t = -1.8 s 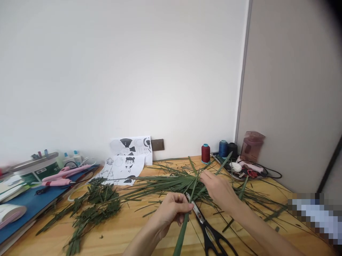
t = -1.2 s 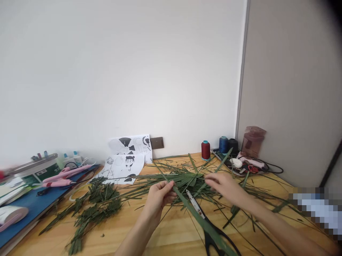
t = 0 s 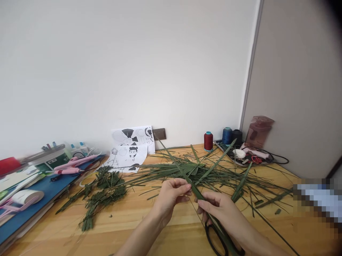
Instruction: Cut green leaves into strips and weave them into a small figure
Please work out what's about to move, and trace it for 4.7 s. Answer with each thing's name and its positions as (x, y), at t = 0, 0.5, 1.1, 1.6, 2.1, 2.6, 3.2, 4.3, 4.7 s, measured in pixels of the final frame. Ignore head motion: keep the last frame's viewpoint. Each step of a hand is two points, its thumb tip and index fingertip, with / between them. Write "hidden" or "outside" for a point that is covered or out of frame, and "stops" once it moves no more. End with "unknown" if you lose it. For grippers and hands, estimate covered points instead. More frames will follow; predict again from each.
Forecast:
broad green leaf, split and layered: (197, 193) (200, 206) (200, 199) (199, 199) (200, 197) (205, 208) (204, 207) (202, 205) (203, 204)
left hand: (193, 185)/(190, 188) (205, 198)/(200, 203) (209, 204)/(199, 199) (203, 192)/(198, 200) (201, 188)/(201, 202) (206, 200)/(206, 204) (202, 196)/(203, 202) (203, 199)/(201, 199) (202, 198)/(199, 198)
right hand: (197, 199)/(198, 208) (201, 195)/(203, 200) (202, 193)/(207, 205) (202, 194)/(206, 204) (205, 191)/(206, 199) (204, 191)/(205, 202) (204, 191)/(201, 197) (202, 195)/(196, 194) (201, 195)/(195, 195)

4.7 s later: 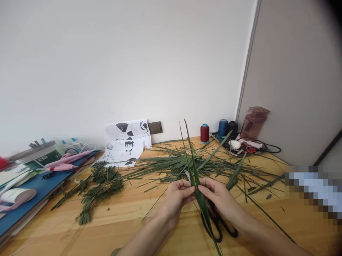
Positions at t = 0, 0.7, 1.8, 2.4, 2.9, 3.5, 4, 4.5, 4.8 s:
broad green leaf, split and layered: (199, 193) (196, 189) (199, 192) (155, 174) (186, 180) (187, 176) (182, 178) (184, 178) (180, 174)
left hand: (197, 188)/(195, 188) (191, 180)/(188, 180) (192, 182)/(192, 178) (151, 166)/(153, 166) (181, 170)/(181, 178) (181, 170)/(182, 170) (171, 165)/(172, 166) (179, 169)/(178, 170) (177, 170)/(174, 173)
right hand: (197, 185)/(192, 186) (196, 189)/(195, 195) (204, 177)/(203, 181) (250, 149)/(251, 149) (188, 169)/(181, 174) (187, 181)/(181, 183) (193, 191)/(189, 191) (192, 179)/(189, 183) (195, 173)/(192, 177)

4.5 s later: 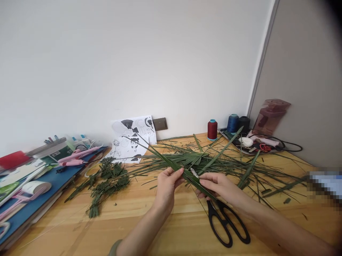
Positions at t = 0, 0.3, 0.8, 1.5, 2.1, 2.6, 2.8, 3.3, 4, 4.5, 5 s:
black-handled scissors: (213, 204) (213, 204) (213, 204) (210, 203) (232, 199) (216, 198) (213, 188) (207, 180) (208, 181) (209, 182) (214, 186)
broad green leaf, split and layered: (190, 178) (186, 174) (175, 163) (171, 162) (170, 161) (170, 159) (173, 161) stops
left hand: (184, 169)/(184, 169) (183, 169)/(179, 173) (168, 163)/(162, 169) (166, 162)/(165, 164) (166, 162)/(164, 162) (166, 162)/(165, 163) (169, 165)/(168, 165) (172, 168)/(170, 168) stops
right hand: (199, 180)/(196, 183) (202, 173)/(198, 177) (251, 160)/(246, 152) (228, 219)/(220, 209) (245, 219)/(244, 212) (224, 204)/(230, 207) (213, 193)/(222, 202) (214, 193)/(223, 206) (215, 194)/(223, 209) (214, 196)/(225, 210) (216, 202)/(227, 209)

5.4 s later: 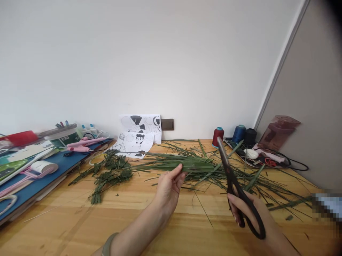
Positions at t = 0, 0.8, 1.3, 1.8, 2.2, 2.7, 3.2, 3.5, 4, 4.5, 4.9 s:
black-handled scissors: (231, 178) (212, 157) (223, 153) (231, 155) (243, 180) (219, 191) (225, 192) (227, 193) (207, 178) (195, 173) (195, 173)
broad green leaf, split and layered: (183, 166) (204, 206) (195, 195) (200, 178) (188, 159) (194, 169) (195, 167) (194, 168) (192, 178) (190, 197) (189, 200)
left hand: (182, 166)/(181, 166) (210, 216)/(213, 209) (205, 184)/(211, 189) (198, 172)/(198, 189) (184, 162)/(183, 174) (189, 173)/(191, 173) (190, 168)/(190, 179) (191, 168)/(190, 179) (194, 174)/(194, 182) (203, 181)/(199, 187) (205, 186)/(193, 185)
right hand: (225, 193)/(237, 209) (203, 179)/(209, 178) (205, 172)/(212, 174) (210, 170)/(212, 172) (235, 186)/(246, 193) (222, 203)/(232, 219) (226, 208)/(241, 215) (226, 208)/(243, 217) (214, 187)/(216, 187) (198, 172)/(202, 181) (200, 168)/(202, 180)

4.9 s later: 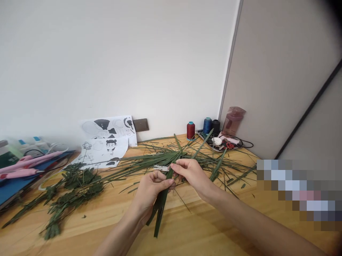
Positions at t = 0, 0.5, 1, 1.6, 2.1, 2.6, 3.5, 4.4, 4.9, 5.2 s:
broad green leaf, split and layered: (162, 198) (159, 201) (161, 198) (181, 178) (183, 168) (176, 161) (168, 179) (153, 172) (157, 173) (143, 190)
left hand: (176, 179)/(166, 182) (171, 172)/(169, 180) (175, 177)/(173, 180) (182, 198)/(184, 189) (178, 181)/(176, 186) (166, 172)/(164, 173) (158, 165)/(156, 164) (149, 164)/(147, 165) (157, 167)/(157, 167) (150, 184)/(150, 180)
right hand: (171, 164)/(173, 174) (169, 171)/(169, 175) (173, 162)/(173, 172) (190, 147)/(189, 151) (196, 146)/(193, 147) (195, 146)/(193, 145) (168, 178)/(168, 187) (166, 189)/(166, 195) (165, 196)/(168, 199) (177, 190)/(180, 196)

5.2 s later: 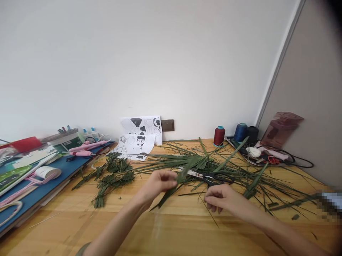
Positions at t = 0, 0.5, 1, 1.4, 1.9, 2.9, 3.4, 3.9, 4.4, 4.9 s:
black-handled scissors: (205, 178) (208, 179) (206, 180) (217, 170) (259, 165) (270, 174) (257, 186) (231, 168) (270, 181) (270, 181)
broad green leaf, split and layered: (172, 190) (170, 204) (172, 208) stops
long narrow green leaf: hidden hidden hidden hidden hidden (211, 154) (187, 134) (206, 136) (228, 145) (234, 145)
left hand: (178, 185)/(178, 181) (158, 206)/(165, 207) (162, 207)/(167, 210) (181, 192)/(183, 195) (179, 168)/(182, 169) (205, 162)/(202, 165) (184, 142)/(181, 143) (188, 149)/(189, 146) (204, 160)/(207, 153) (208, 157)/(209, 157)
right hand: (205, 199)/(207, 206) (224, 183)/(222, 189) (226, 185)/(222, 180) (231, 183)/(227, 179) (252, 179)/(254, 179) (257, 181)/(260, 186) (250, 188)/(252, 192) (226, 165)/(223, 168) (216, 151)/(214, 156) (218, 151)/(217, 157)

